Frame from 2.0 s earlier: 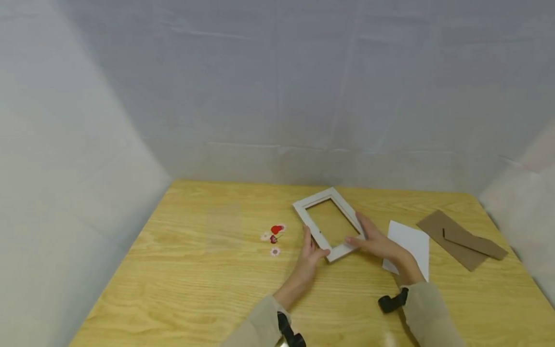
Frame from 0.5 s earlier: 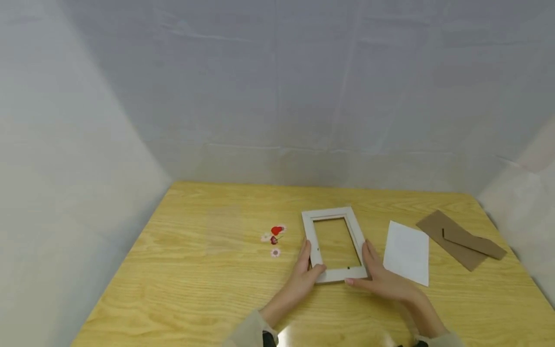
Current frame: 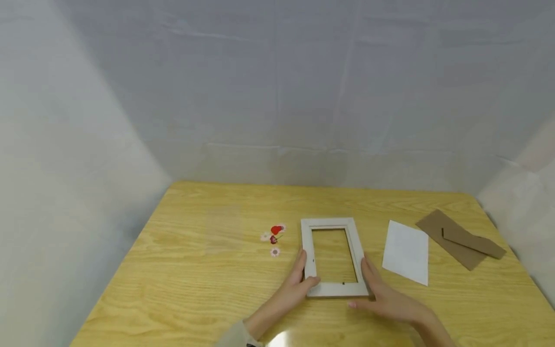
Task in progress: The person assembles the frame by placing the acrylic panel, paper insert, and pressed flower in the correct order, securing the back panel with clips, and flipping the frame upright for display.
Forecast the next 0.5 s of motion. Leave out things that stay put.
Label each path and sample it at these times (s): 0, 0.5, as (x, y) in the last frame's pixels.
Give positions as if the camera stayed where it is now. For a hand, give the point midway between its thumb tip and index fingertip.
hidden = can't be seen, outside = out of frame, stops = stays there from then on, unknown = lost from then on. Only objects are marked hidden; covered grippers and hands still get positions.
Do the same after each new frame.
white picture frame: (334, 256) (332, 270)
left hand: (302, 258) (299, 270)
right hand: (347, 274) (349, 291)

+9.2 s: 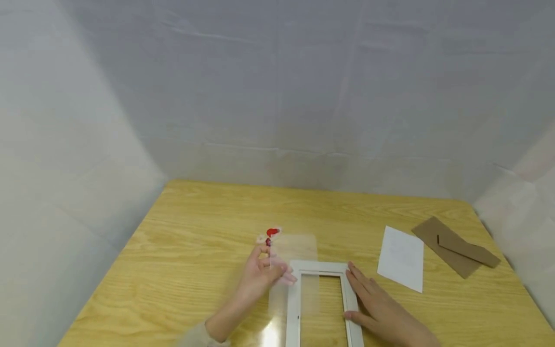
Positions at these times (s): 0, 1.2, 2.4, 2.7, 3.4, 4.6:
clear acrylic panel: (293, 277) (316, 307) (322, 310) stops
left hand: (276, 258) (302, 280) (303, 290) (299, 294) (314, 305) (312, 304)

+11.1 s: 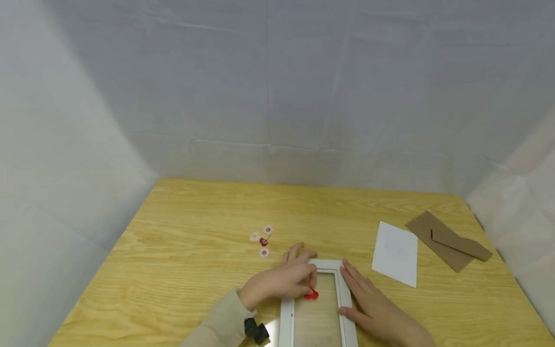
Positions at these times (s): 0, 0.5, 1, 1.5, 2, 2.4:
bright red pressed flower: (311, 295) (316, 275) (313, 287) stops
left hand: (303, 286) (306, 273) (301, 286) (300, 280) (278, 247) (261, 224)

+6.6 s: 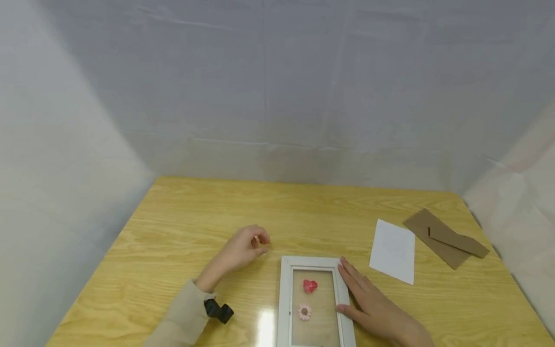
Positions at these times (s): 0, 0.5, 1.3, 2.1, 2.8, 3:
pale pink pressed daisy: (262, 251) (263, 251) (266, 251) (306, 268) (326, 294) (327, 293)
left hand: (263, 245) (258, 248) (262, 248) (301, 261) (323, 284) (322, 283)

